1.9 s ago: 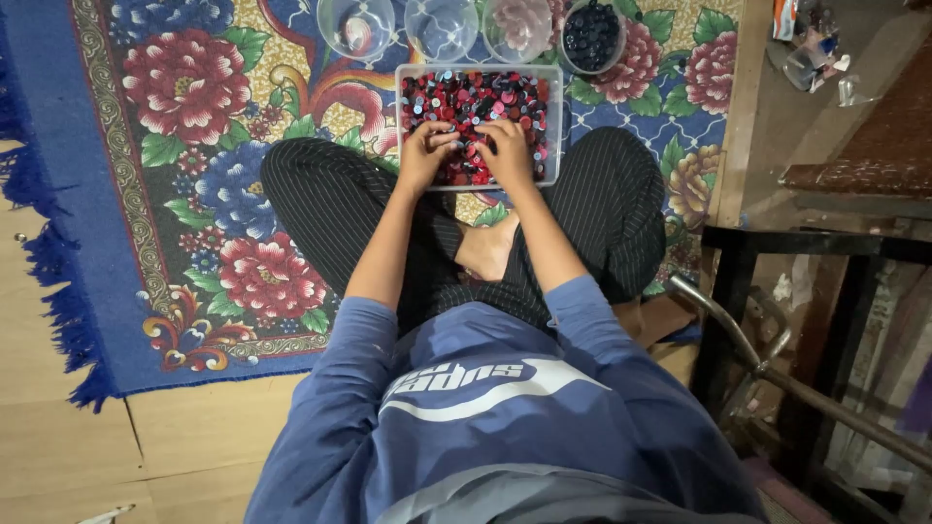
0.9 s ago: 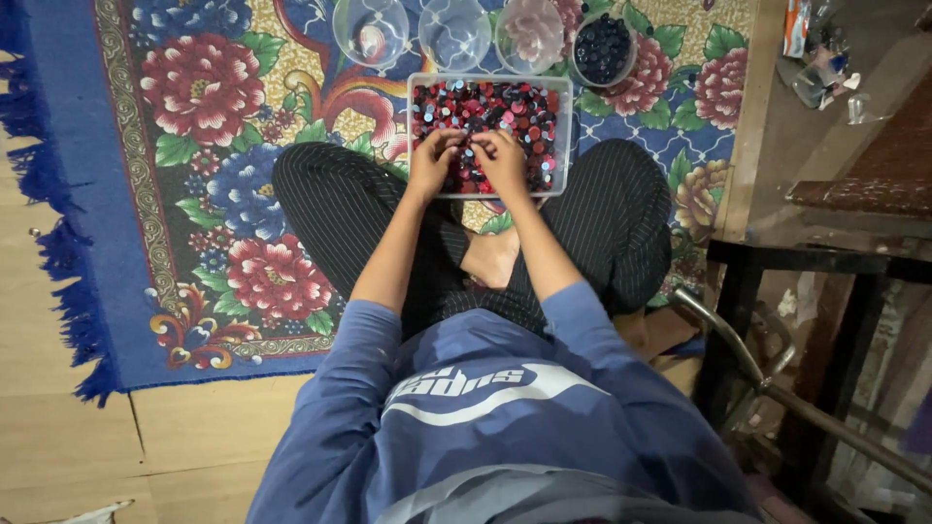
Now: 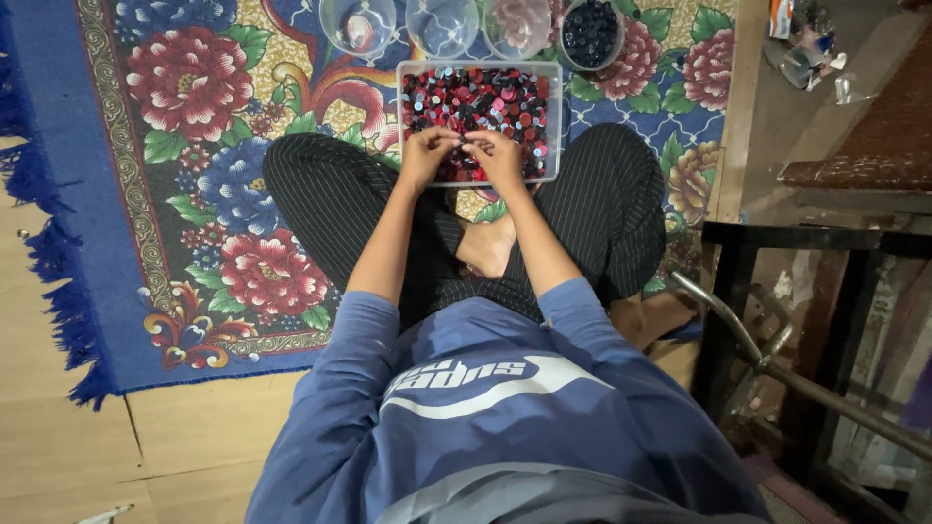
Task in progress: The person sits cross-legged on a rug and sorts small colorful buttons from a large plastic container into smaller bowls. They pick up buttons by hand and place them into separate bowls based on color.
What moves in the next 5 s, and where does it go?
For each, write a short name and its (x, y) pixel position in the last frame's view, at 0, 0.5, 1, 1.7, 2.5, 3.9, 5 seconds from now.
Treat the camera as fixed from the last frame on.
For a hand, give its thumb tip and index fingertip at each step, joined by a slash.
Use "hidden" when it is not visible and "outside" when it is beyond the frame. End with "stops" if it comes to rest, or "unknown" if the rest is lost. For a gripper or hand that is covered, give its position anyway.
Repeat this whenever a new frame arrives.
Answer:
small dark button: (463, 140) (478, 127) (586, 53) hidden hidden hidden hidden
left hand: (461, 142)/(461, 134) (451, 143)/(458, 117) (454, 144)/(451, 115) (456, 153)/(453, 118) (454, 140)/(444, 115) (447, 134)/(439, 107) (454, 139)/(450, 134)
right hand: (462, 146)/(465, 135) (480, 129)/(480, 120) (574, 58)/(599, 38) (463, 153)/(457, 144) (550, 92)/(556, 79) (507, 124)/(513, 104) (479, 133)/(481, 127)

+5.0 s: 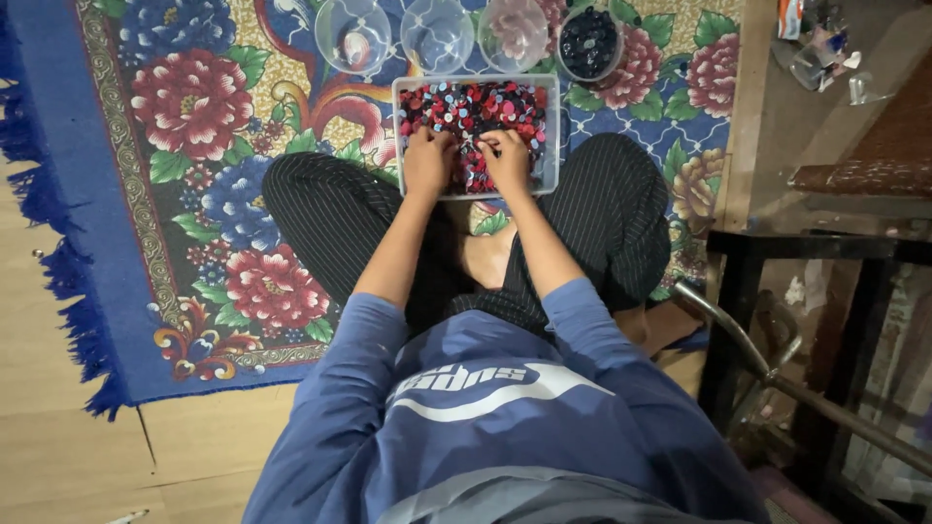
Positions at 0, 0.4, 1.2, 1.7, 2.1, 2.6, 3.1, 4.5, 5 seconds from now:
small dark button: (482, 141) (500, 128) (494, 125) (526, 93) hidden hidden hidden hidden hidden
small dark button: hidden hidden hidden hidden hidden hidden hidden (458, 149) (478, 133)
right hand: (480, 142)/(481, 136) (495, 133)/(499, 117) (492, 125)/(492, 116) (526, 98)/(526, 88) (574, 85)/(585, 71) (466, 143)/(465, 123) (468, 151)/(471, 140) (459, 155)/(456, 142) (479, 133)/(478, 124)

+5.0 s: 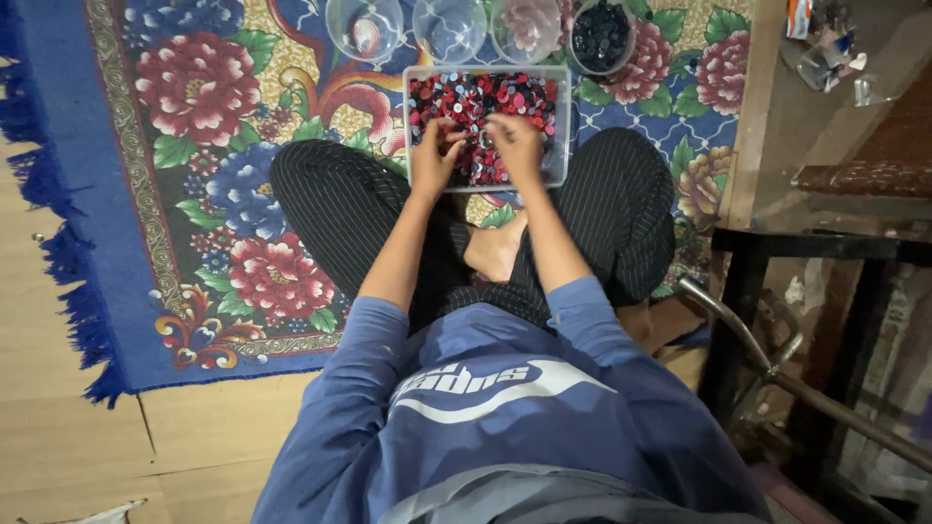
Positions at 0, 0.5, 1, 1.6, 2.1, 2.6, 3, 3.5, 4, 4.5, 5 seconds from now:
small dark button: hidden hidden hidden (475, 135) (475, 140) (476, 143) (462, 151) hidden hidden hidden hidden
left hand: (464, 143)/(455, 123) (463, 142)/(454, 127) (469, 151)/(467, 141) (469, 143)/(471, 129) (473, 146)/(470, 136) (474, 151)/(457, 142) (473, 160)/(459, 144) (457, 136)/(449, 136) (462, 144)/(452, 131) (471, 146)/(463, 138) (468, 149)/(465, 145)
right hand: (487, 125)/(486, 115) (558, 89)/(571, 73) (481, 152)/(483, 138) (484, 141)/(480, 131) (479, 144)/(480, 136) (477, 144)/(483, 135) (466, 154)/(468, 149) (560, 69)/(560, 69) (531, 110)/(525, 104) (508, 145)/(513, 127) (498, 144)/(499, 134)

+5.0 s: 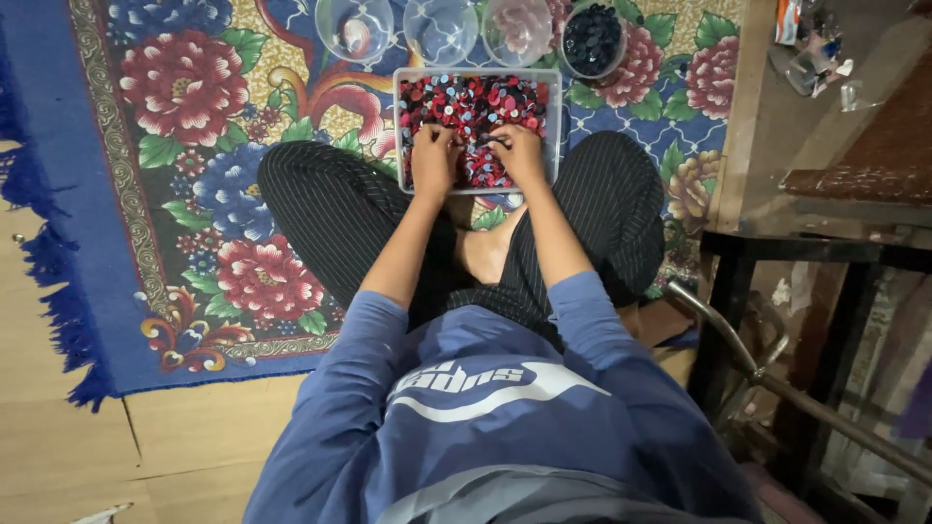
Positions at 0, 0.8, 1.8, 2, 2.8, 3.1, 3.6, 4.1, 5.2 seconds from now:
small dark button: (491, 138) (469, 136) (483, 127) (488, 123) hidden hidden hidden hidden hidden
left hand: (460, 148)/(456, 144) (471, 147)/(465, 136) (461, 143)/(464, 130) (464, 149)/(459, 142) (468, 151)/(451, 139) (465, 159)/(459, 143) (456, 140)/(452, 133) (476, 161)/(445, 106) (454, 133)/(449, 119)
right hand: (489, 144)/(490, 134) (473, 136)/(471, 128) (485, 128)/(483, 119) (491, 125)/(491, 116) (482, 142)/(485, 128) (466, 158)/(464, 149) (521, 102)/(517, 105) (517, 118)/(512, 93) (488, 127)/(491, 112)

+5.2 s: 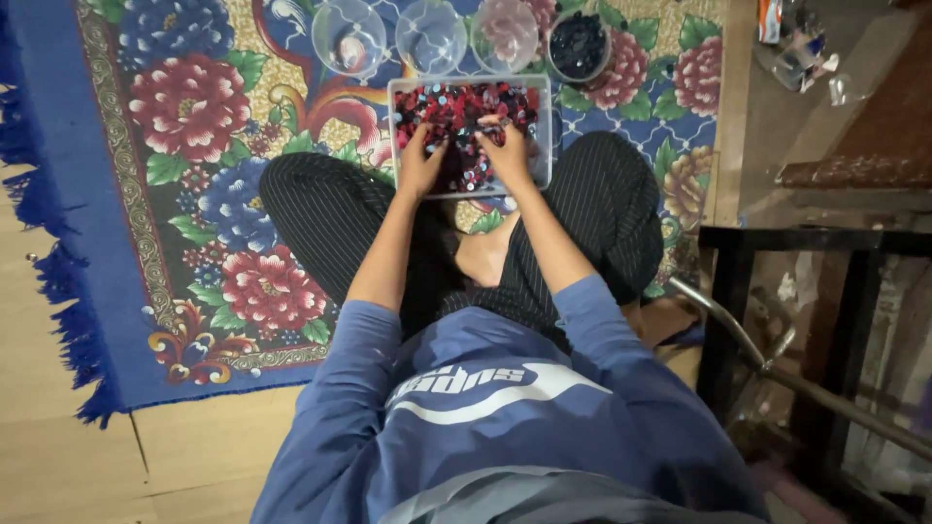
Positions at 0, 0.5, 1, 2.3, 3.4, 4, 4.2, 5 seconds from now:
small dark button: hidden hidden hidden hidden (474, 140) (481, 134) (491, 130) (500, 126)
left hand: (445, 140)/(439, 128) (427, 156)/(436, 132) (436, 145)/(435, 126) (451, 166)/(450, 154) (462, 141)/(456, 129) (473, 146)/(463, 132) (471, 144)/(466, 134) (468, 155)/(468, 144)
right hand: (478, 134)/(480, 119) (500, 141)/(493, 111) (497, 132)/(502, 114) (468, 128)/(480, 103) (475, 142)/(477, 135) (482, 135)/(486, 129) (491, 132)/(495, 126) (497, 128)/(503, 119)

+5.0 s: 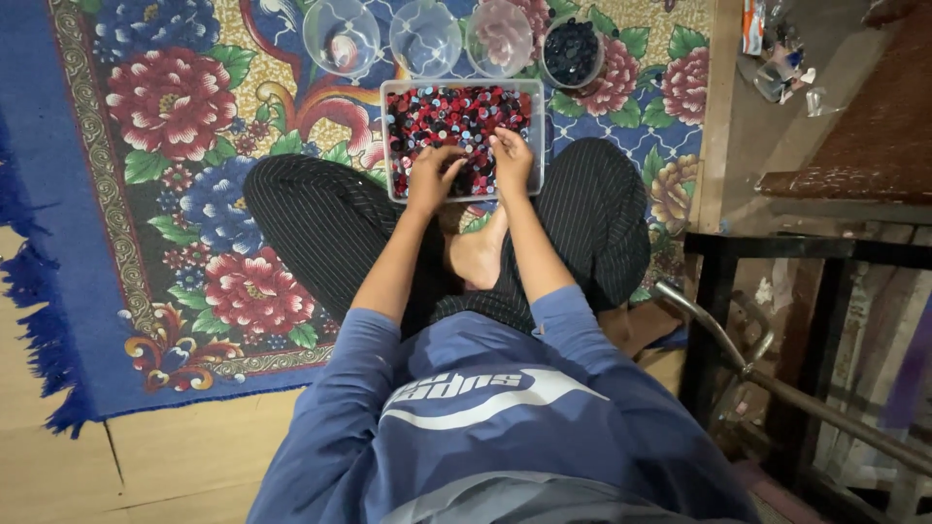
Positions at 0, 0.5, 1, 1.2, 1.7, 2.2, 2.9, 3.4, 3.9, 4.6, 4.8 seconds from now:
small dark button: (494, 134) (499, 132) (586, 51) hidden hidden hidden hidden hidden hidden hidden hidden
small dark button: hidden hidden hidden hidden (461, 154) (459, 157) (489, 131) hidden hidden hidden hidden
left hand: (463, 163)/(464, 153) (466, 159)/(460, 152) (461, 158)/(460, 152) (462, 158)/(460, 149) (464, 164)/(466, 154) (463, 163)/(454, 153) (441, 147)/(442, 143) (430, 140)/(422, 121) (433, 144)/(428, 141) (433, 148)/(429, 144) (438, 152)/(434, 148)
right hand: (491, 136)/(497, 127) (496, 135)/(503, 122) (578, 54)/(592, 39) (522, 115)/(533, 104) (462, 159)/(464, 141) (462, 156)/(461, 149) (490, 134)/(486, 128) (541, 113)/(549, 103) (460, 142)/(454, 123) (438, 132)/(435, 121) (452, 140)/(450, 127)

